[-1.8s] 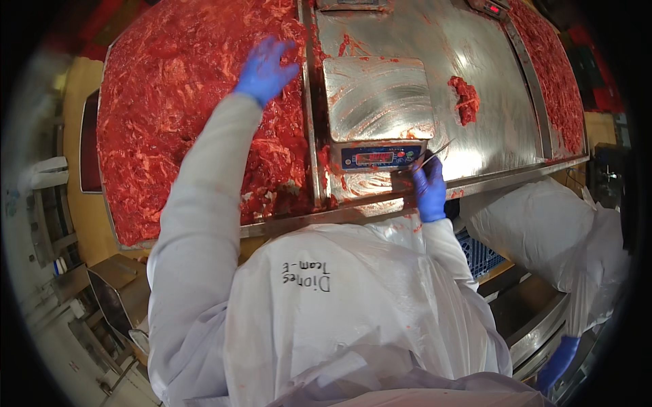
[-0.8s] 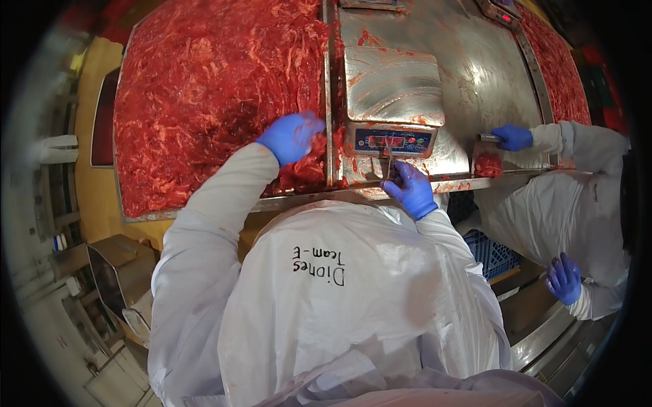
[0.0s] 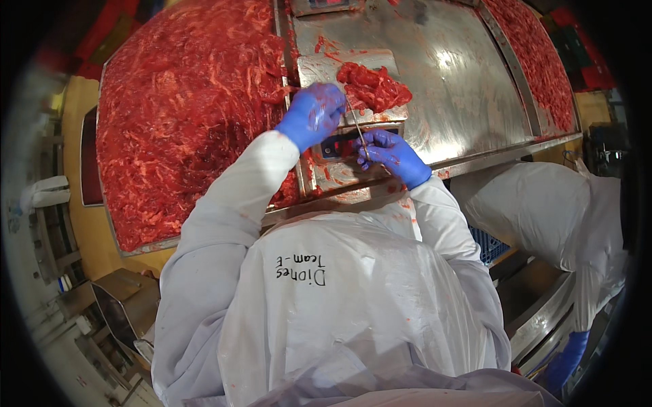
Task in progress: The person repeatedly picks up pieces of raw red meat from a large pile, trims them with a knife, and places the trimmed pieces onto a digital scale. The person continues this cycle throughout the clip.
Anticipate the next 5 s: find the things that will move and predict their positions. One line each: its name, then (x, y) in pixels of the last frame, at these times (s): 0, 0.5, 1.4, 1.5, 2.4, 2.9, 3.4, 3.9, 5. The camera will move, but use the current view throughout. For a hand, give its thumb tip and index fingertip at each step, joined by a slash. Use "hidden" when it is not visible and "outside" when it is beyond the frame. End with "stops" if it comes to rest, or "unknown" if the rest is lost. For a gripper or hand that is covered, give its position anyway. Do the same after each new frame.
metal scissors: (358, 127) (369, 126) (332, 144) (322, 179) (368, 116) (397, 163) (414, 106) (364, 125) (404, 56)
left hand: (329, 107)/(335, 101) (339, 112)/(333, 105) (299, 136)/(298, 131) (268, 147)/(267, 145) (339, 120)/(340, 112) (255, 122)/(253, 105) (303, 100)/(305, 76) (284, 124)/(283, 107) (350, 107)/(346, 65)
right hand: (367, 152)/(361, 145) (377, 151)/(372, 144) (339, 160)/(332, 159) (339, 192)/(331, 188) (373, 142)/(364, 142) (397, 179)/(391, 171) (391, 139)/(388, 127) (377, 158)/(377, 147) (395, 78)/(395, 56)

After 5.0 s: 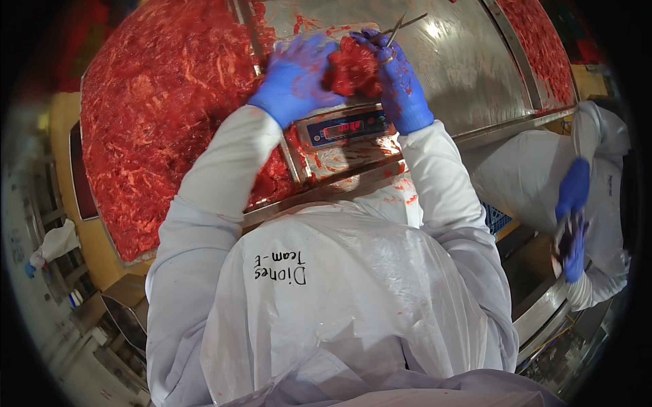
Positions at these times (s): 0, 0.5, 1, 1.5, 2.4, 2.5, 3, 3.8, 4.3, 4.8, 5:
metal scissors: (394, 32) (415, 104) (280, 134) (327, 146) (382, 85) (351, 85) (330, 103) (301, 134) (383, 105) (356, 125) (355, 124)
first portion of raw meat: (354, 68) (426, 53) (426, 53) (426, 53) (426, 53) (426, 53) (426, 53) hidden hidden hidden hidden
second portion of raw meat: hidden hidden hidden (245, 149) (330, 65) (333, 65) (309, 79) stops
left hand: (337, 89)/(330, 45) (268, 143)/(269, 138) (279, 135)/(278, 112) (256, 147)/(259, 133) (322, 80)/(323, 72) (329, 92)/(330, 88) (308, 118)/(310, 110) (270, 133)/(270, 124) (277, 72)/(272, 40) (316, 116)/(318, 102) (311, 115)/(313, 102)
right hand: (385, 56)/(384, 32) (405, 138)/(398, 125) (308, 151)/(302, 118) (335, 167)/(335, 138) (383, 97)/(377, 88) (362, 106)/(355, 102) (342, 123)/(335, 125) (311, 134)/(308, 138) (384, 124)/(376, 113) (370, 151)/(358, 144) (371, 145)/(359, 145)

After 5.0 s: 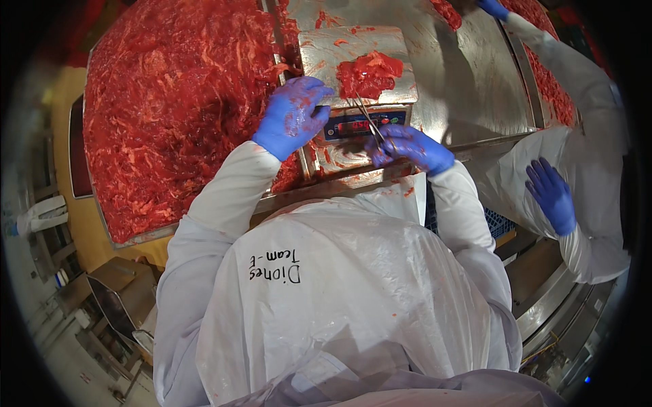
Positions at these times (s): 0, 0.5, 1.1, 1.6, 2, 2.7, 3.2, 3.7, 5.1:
metal scissors: (370, 122) (353, 102) (421, 112) (438, 96) (457, 115) (357, 150) (380, 103) (348, 123) (424, 99)
second portion of raw meat: (369, 75) (369, 75) (369, 75) (422, 101) (449, 71) (449, 71) (449, 71) (449, 71) hidden
third portion of raw meat: hidden hidden hidden hidden hidden (382, 74) (350, 68) (357, 73) (432, 73)
left hand: (327, 109)/(331, 97) (323, 100)/(330, 91) (263, 111)/(256, 95) (399, 115)/(409, 85) (271, 149)/(273, 128) (389, 76)/(394, 56) (300, 77)/(296, 63) (309, 106)/(307, 99) (334, 83)/(315, 29)
right hand: (384, 144)/(371, 143) (357, 111)/(351, 114) (413, 123)/(407, 113) (431, 92)/(428, 85) (432, 119)/(432, 105) (354, 168)/(358, 142) (377, 119)/(370, 109) (364, 139)/(347, 147) (414, 109)/(407, 100)

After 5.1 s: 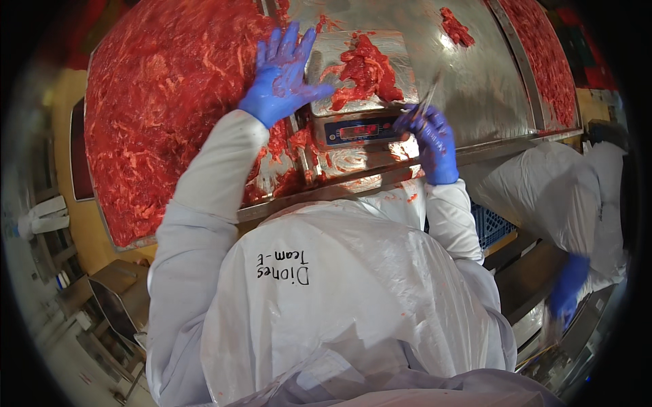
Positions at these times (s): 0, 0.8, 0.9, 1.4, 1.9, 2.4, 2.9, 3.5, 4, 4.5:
metal scissors: (426, 102) (461, 115) (439, 124) (357, 150) (362, 148) (365, 145) (368, 142) (414, 145) (389, 132) (369, 108)
fourth portion of raw meat: hidden hidden (259, 114) (292, 119) (383, 75) stops
small clump of raw meat: hidden hidden hidden hidden (301, 138) (291, 149) (308, 153) (357, 79) hidden hidden
left hand: (335, 87)/(316, 33) (265, 72)/(257, 57) (273, 106)/(268, 89) (303, 141)/(305, 134) (307, 89)/(299, 61) (289, 163)/(297, 154) (296, 177)/(317, 163) (279, 112)/(279, 104) (335, 113)/(336, 104) (323, 122)/(331, 114)
right hand: (415, 113)/(408, 103) (439, 115)/(446, 104) (402, 142)/(418, 115) (352, 177)/(358, 146) (355, 172)/(362, 146) (356, 168)/(364, 144) (357, 166)/(365, 144) (396, 165)/(395, 154) (397, 149)/(384, 150) (377, 126)/(367, 127)

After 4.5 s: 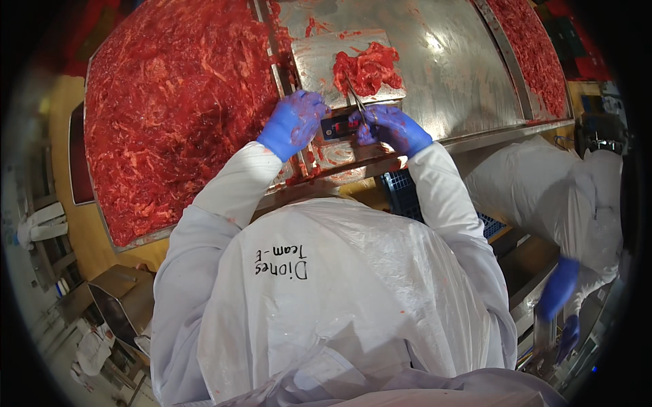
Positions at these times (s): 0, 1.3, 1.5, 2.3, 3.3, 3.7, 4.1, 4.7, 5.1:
metal scissors: (358, 103) (346, 100) (335, 123) (409, 69) (347, 155) (323, 110) (331, 120) (316, 111) (313, 124)
fourth portion of raw meat: (368, 69) (367, 71) (437, 83) (437, 83) (437, 83) (437, 83) (437, 83) hidden hidden
fifth portion of raw meat: hidden hidden hidden hidden (312, 59) (323, 74) (329, 78) (319, 79) (319, 79)
left hand: (315, 117)/(322, 110) (323, 116)/(327, 108) (291, 132)/(292, 125) (192, 128)/(176, 125) (320, 79)/(319, 72) (290, 82)/(286, 66) (294, 111)/(290, 104) (291, 132)/(285, 124) (259, 162)/(257, 158)
right hand: (365, 118)/(356, 120) (357, 117)/(345, 120) (341, 139)/(332, 137) (392, 76)/(396, 75) (348, 172)/(352, 152) (329, 136)/(324, 131) (345, 133)/(332, 144) (321, 117)/(310, 124) (323, 144)/(316, 143)

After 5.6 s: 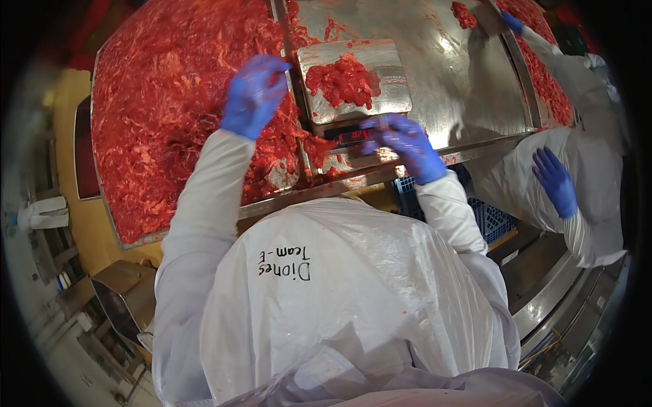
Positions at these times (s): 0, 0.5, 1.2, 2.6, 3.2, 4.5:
metal scissors: (377, 127) (352, 115) (412, 111) (345, 122) (320, 141) (402, 128)
fifth portion of raw meat: (342, 82) (365, 82) stops
left hand: (281, 80)/(282, 71) (324, 126)/(324, 120) (305, 84)/(295, 56) (303, 114)/(305, 101) (288, 102)/(287, 88) (274, 131)/(275, 126)
right hand: (382, 133)/(369, 126) (362, 136)/(348, 141) (405, 134)/(400, 122) (354, 146)/(346, 142) (335, 158)/(327, 156) (391, 146)/(393, 129)

